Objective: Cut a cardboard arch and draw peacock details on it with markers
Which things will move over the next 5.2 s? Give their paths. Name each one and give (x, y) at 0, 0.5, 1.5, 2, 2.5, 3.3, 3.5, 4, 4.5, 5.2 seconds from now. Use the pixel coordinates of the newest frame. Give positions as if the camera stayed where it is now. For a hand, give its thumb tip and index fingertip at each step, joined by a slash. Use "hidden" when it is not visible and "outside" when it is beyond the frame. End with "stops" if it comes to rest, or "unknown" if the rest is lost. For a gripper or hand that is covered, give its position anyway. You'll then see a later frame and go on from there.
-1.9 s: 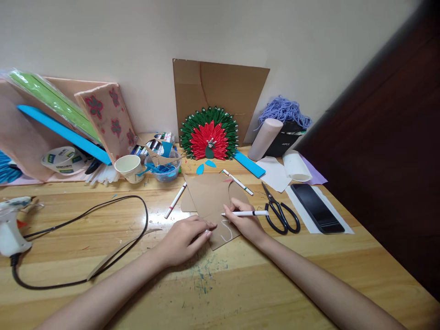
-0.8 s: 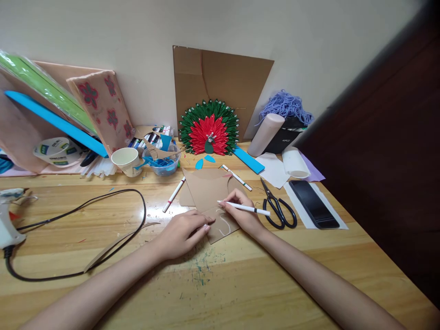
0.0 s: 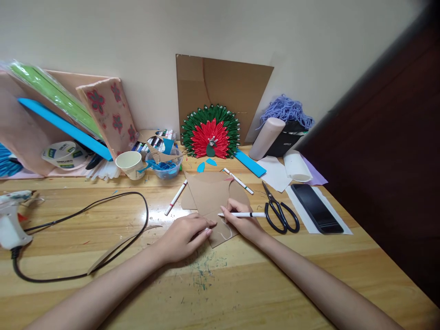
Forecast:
right hand: (221, 208)/(229, 218) (221, 208)/(228, 218) (221, 213)/(230, 222) (221, 217)/(232, 226) (223, 216)/(234, 224) (223, 208)/(232, 212) (222, 206)/(232, 216) (220, 212)/(231, 220) (220, 213)/(230, 221) (222, 221)/(235, 227)

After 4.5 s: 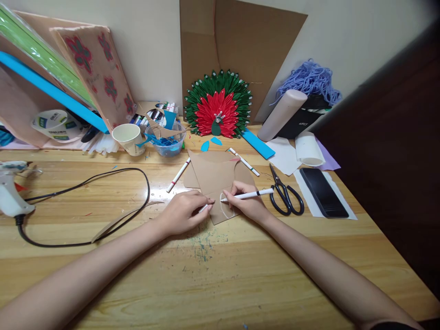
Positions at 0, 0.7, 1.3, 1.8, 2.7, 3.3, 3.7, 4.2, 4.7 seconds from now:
white marker with black band: (247, 195) (247, 197) (248, 198) (252, 194) (255, 193) (254, 192) (257, 190) (253, 194) (254, 193)
right hand: (223, 193)/(233, 201) (224, 200)/(238, 206) (228, 204)/(241, 209) (231, 202)/(247, 206) (230, 193)/(242, 202) (233, 198)/(245, 202) (232, 190)/(241, 199) stops

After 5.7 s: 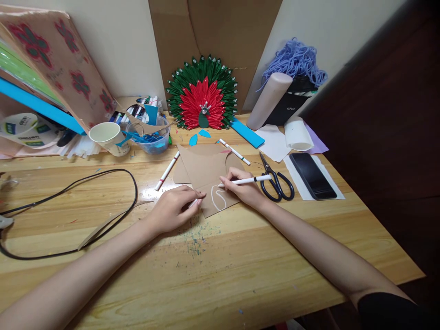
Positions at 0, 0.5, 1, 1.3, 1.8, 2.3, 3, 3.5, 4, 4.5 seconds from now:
white marker with black band: (245, 181) (244, 182) (246, 178) (239, 181) (241, 182) (238, 185) (237, 189) (237, 189) (235, 183) (236, 186)
right hand: (221, 179)/(230, 187) (222, 180)/(232, 187) (223, 180)/(235, 187) (215, 181)/(224, 186) (219, 180)/(229, 187) (214, 184)/(224, 190) (214, 194)/(225, 198) (216, 196)/(227, 200) (218, 190)/(234, 195) (217, 188)/(218, 185)

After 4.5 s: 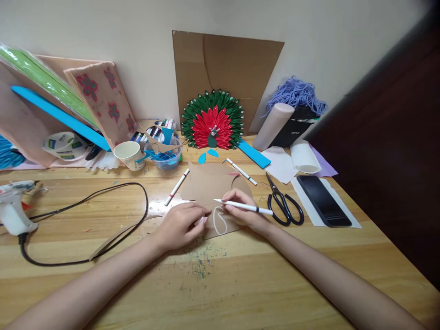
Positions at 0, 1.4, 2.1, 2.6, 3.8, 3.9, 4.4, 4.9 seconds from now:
right hand: (225, 207)/(226, 203) (222, 206)/(229, 213) (222, 207)/(230, 216) (222, 208)/(231, 217) (224, 203)/(232, 211) stops

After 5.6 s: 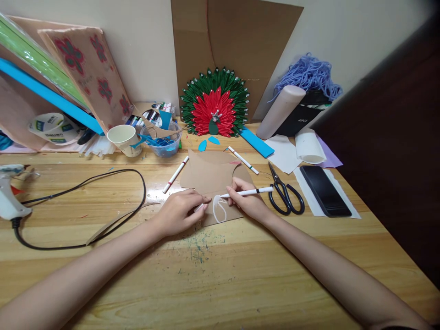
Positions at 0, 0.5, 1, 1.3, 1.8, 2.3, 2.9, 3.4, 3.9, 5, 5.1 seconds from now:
white marker with black band: (247, 192) (250, 191) (248, 192) (248, 192) (247, 191) (250, 190) (250, 190) (246, 193) (246, 201) stops
right hand: (227, 189)/(235, 197) (228, 190)/(238, 198) (225, 191)/(235, 197) (225, 191)/(235, 198) (226, 191)/(235, 197) (229, 189)/(239, 198) (229, 190)/(240, 199) (224, 191)/(233, 199) (222, 200)/(233, 206) (220, 209)/(230, 212) (220, 207)/(229, 210)

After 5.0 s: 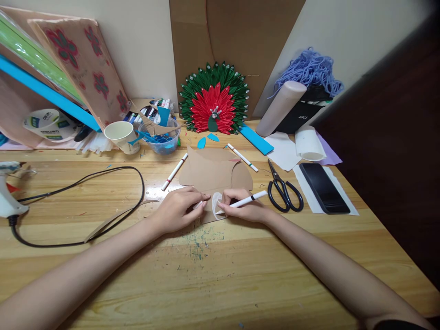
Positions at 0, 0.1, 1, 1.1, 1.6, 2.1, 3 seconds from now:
white marker with black band: (243, 202) (243, 200) (243, 200) (243, 195) (244, 194) stops
right hand: (218, 206)/(228, 210) (219, 204)/(227, 207) (218, 203)/(229, 209) (220, 197)/(229, 202) (219, 196)/(228, 205) (220, 194)/(229, 204) (222, 192)/(233, 204)

